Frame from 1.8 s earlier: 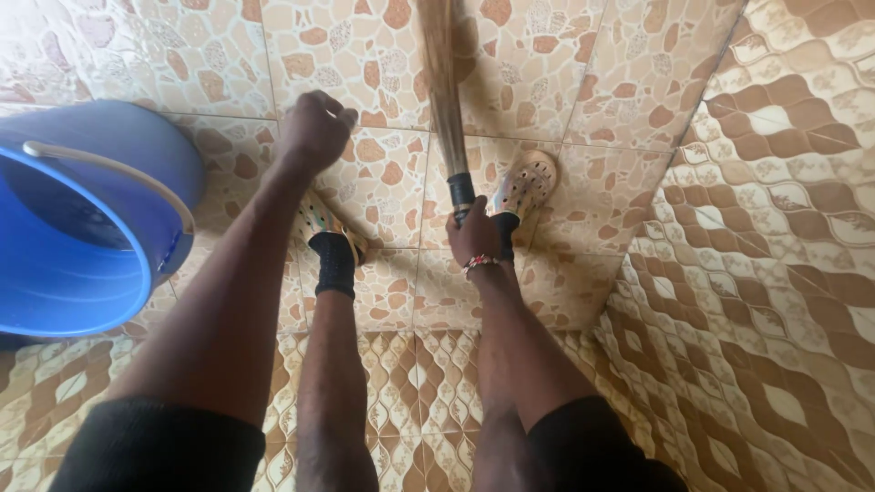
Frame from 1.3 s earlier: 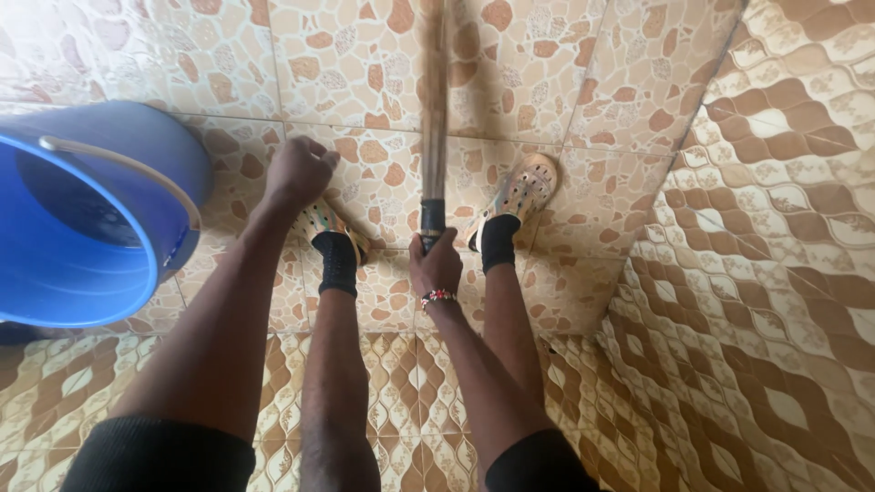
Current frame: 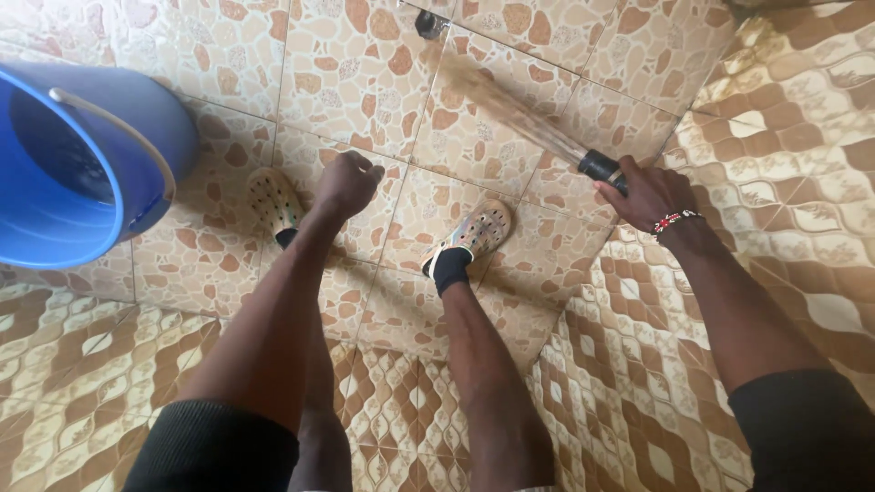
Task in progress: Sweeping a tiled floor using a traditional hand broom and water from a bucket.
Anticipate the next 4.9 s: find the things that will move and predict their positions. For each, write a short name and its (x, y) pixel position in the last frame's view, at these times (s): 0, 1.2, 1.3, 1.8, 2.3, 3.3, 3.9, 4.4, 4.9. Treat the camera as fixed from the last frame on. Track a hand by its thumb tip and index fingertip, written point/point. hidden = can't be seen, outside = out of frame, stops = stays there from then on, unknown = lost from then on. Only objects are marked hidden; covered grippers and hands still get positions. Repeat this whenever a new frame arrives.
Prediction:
straw hand broom with black binding: (530, 124) (592, 141) (535, 139) (338, 195) (406, 138) (355, 139) (309, 110) (388, 142) (400, 142)
left hand: (380, 170)/(369, 172) (365, 174)/(353, 171) (368, 177)/(352, 173) (342, 150)/(333, 155) (340, 152)/(329, 158) (337, 157)/(325, 159) (310, 150)/(305, 154) (316, 143)/(305, 145) (320, 161)/(309, 164)
right hand: (597, 185)/(627, 172) (539, 201)/(541, 220) (502, 202)/(511, 217) (392, 247)/(415, 231) (401, 227)/(426, 232) (385, 220)/(408, 223) (344, 180)/(375, 177) (382, 234)/(399, 242) (375, 224)/(381, 240)

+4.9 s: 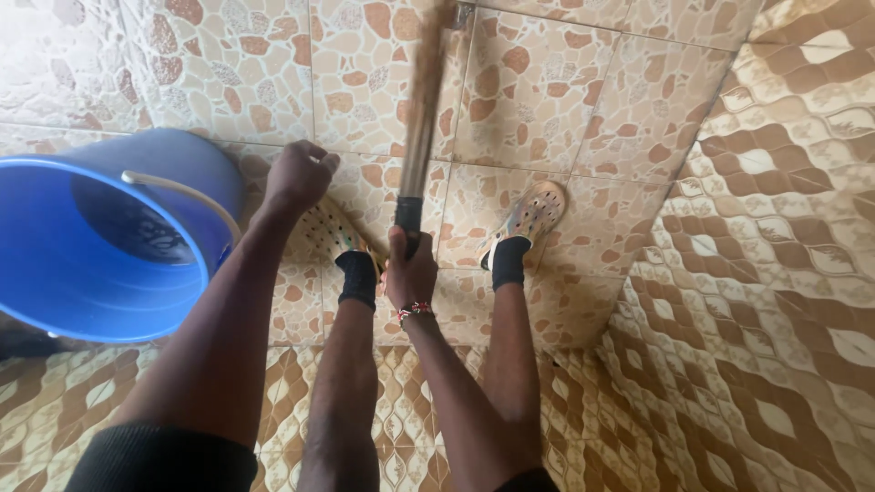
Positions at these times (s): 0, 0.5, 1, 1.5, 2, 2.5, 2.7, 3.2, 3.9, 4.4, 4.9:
straw hand broom with black binding: (420, 134) (481, 140) (555, 104) (501, 123) (516, 149) (548, 138) (569, 70) (553, 126) (645, 102) (572, 124) (557, 93)
left hand: (336, 158)/(324, 162) (349, 155)/(338, 156) (363, 158)/(348, 161) (409, 139)/(392, 142) (414, 138)/(398, 139) (419, 150)/(405, 155) (425, 145)/(412, 148) (432, 145)/(419, 150) (424, 147)/(408, 148) (415, 149)/(397, 149) (453, 129)/(435, 130)
right hand: (397, 223)/(403, 240) (460, 231)/(451, 242) (527, 191)/(545, 197) (499, 218)/(518, 224) (569, 236)/(588, 223) (633, 193)/(652, 175) (629, 166)/(656, 154) (626, 184)/(648, 164) (608, 193)/(614, 213) (512, 207)/(530, 219) (520, 196)/(533, 207)

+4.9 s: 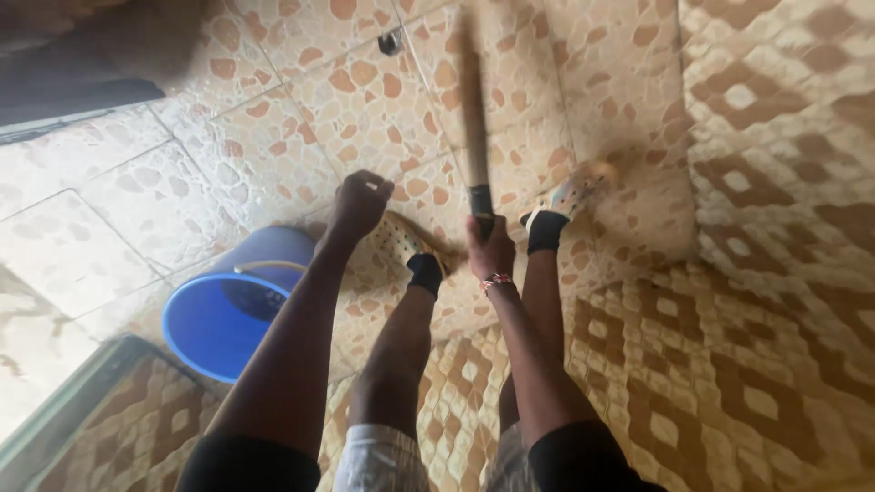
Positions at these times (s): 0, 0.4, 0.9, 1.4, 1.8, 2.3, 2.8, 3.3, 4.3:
straw hand broom with black binding: (473, 126) (480, 108) (437, 112) (407, 138) (383, 144) (327, 120) (381, 106) (396, 95) (390, 142)
left hand: (390, 185)/(381, 186) (342, 204)/(335, 206) (370, 170)/(363, 174) (404, 179)/(403, 187) (412, 240)/(414, 244) (387, 196)/(393, 196) (301, 113)/(291, 119) (354, 122)/(347, 128) (344, 143)/(339, 147)
right hand: (463, 217)/(483, 220) (490, 192)/(509, 193) (472, 208)/(492, 200) (470, 182)/(491, 167) (448, 213)/(471, 199) (372, 173)/(388, 147) (399, 170)/(424, 175) (418, 157)/(443, 158) (406, 208)/(422, 221)

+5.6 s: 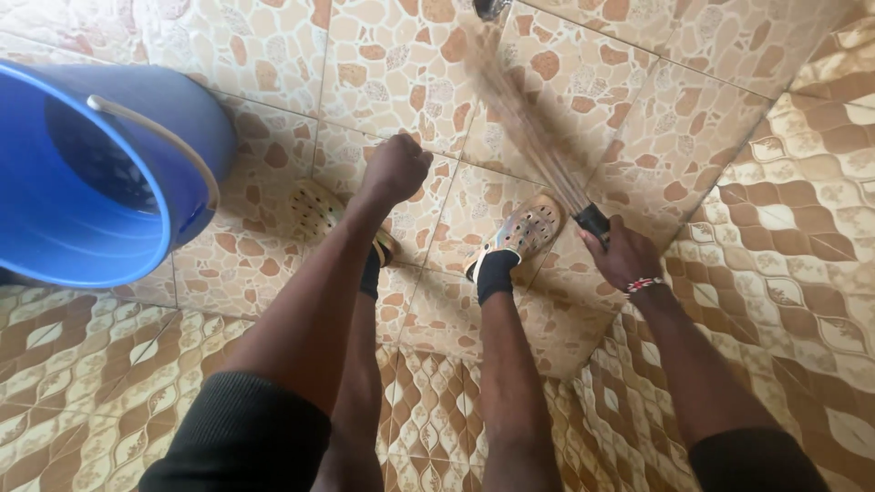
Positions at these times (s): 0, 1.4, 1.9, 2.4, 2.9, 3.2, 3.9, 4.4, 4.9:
straw hand broom with black binding: (537, 145) (484, 132) (486, 124) (582, 159) (429, 171) (301, 208) (300, 166) (290, 164) (282, 163)
left hand: (426, 152)/(414, 156) (383, 174)/(373, 182) (384, 172)/(375, 176) (399, 161)/(390, 172) (108, 173)/(139, 177) (148, 220)/(167, 212) (2, 195)/(55, 173) (102, 207)/(101, 202) (166, 97)/(164, 92)
right hand: (584, 229)/(613, 226) (466, 203)/(456, 234) (471, 215)/(479, 235) (563, 250)/(580, 269) (439, 256)/(442, 274) (332, 282)/(344, 300) (317, 249)/(329, 267) (310, 251)/(324, 268) (299, 257)/(315, 278)

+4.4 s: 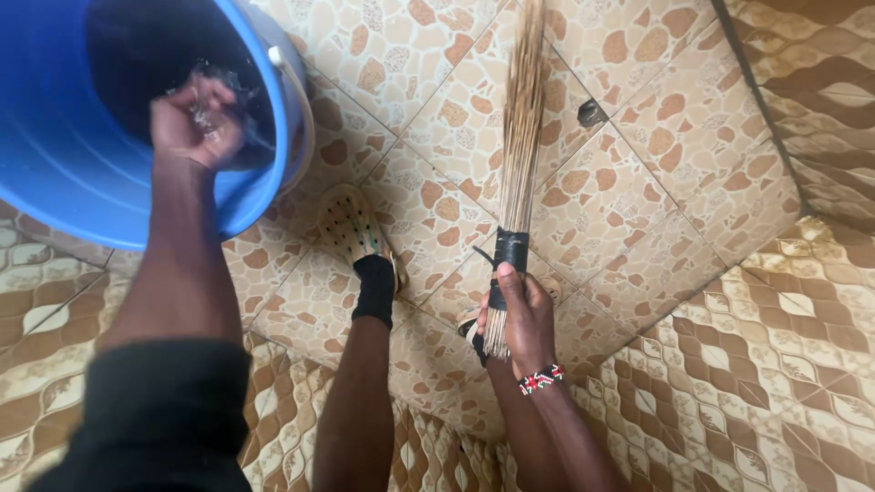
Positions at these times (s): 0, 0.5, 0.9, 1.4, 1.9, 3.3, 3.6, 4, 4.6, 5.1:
straw hand broom with black binding: (520, 164) (507, 157) (354, 74) (483, 81) outside (545, 150) (686, 244) (624, 126) (609, 180) (586, 114)
left hand: (189, 80)/(197, 77) (443, 23)/(431, 12) (308, 53)/(295, 37) (299, 43)/(301, 32) (288, 35)/outside outside outside (267, 1)/outside outside (264, 2)/outside
right hand: (503, 269)/(492, 288) (480, 269)/(472, 293) (389, 181)/(416, 179) (436, 194)/(466, 204) (409, 24)/(441, 34) (499, 252)/(511, 265) (609, 247)/(598, 260) (547, 207)/(567, 217) (530, 243)/(543, 257) (508, 197)/(526, 206)

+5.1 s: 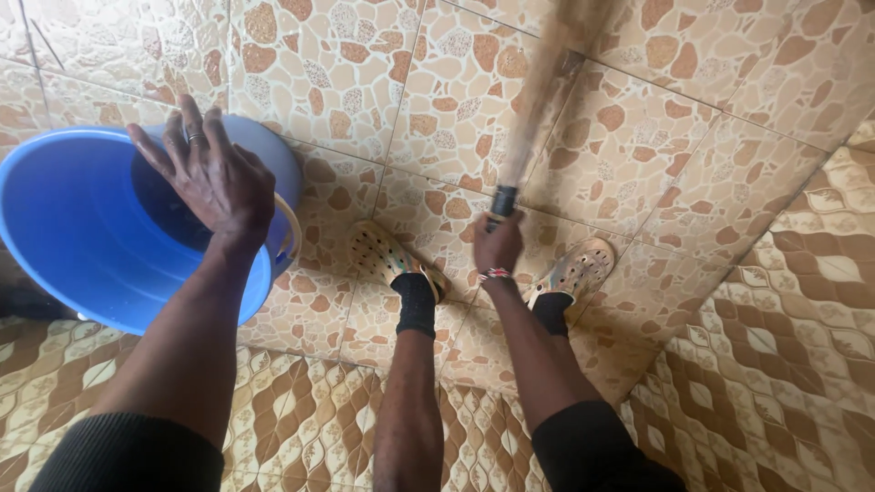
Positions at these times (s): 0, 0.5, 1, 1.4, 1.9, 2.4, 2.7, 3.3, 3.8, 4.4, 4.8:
straw hand broom with black binding: (530, 116) (478, 64) (433, 93) (620, 174) (596, 141) (571, 161) (432, 129) (459, 146) (451, 104) (646, 212) (540, 162)
left hand: (222, 150)/(217, 120) (231, 164)/(235, 150) (242, 163)/(254, 149) (247, 159)/(264, 129) (248, 151)/(256, 146) (256, 164)/(268, 167) (262, 165)/(267, 174) (253, 166)/(267, 156) (251, 154)/(263, 146) (245, 156)/(260, 164) (245, 154)/(255, 151)
right hand: (483, 211)/(506, 213) (452, 136)/(474, 147) (424, 190)/(452, 190) (554, 252)/(565, 263) (552, 240)/(569, 241) (535, 261)/(567, 257) (435, 221)/(460, 215) (420, 239)/(447, 244) (436, 191)/(463, 195) (556, 251)/(571, 269) (481, 245)/(506, 249)

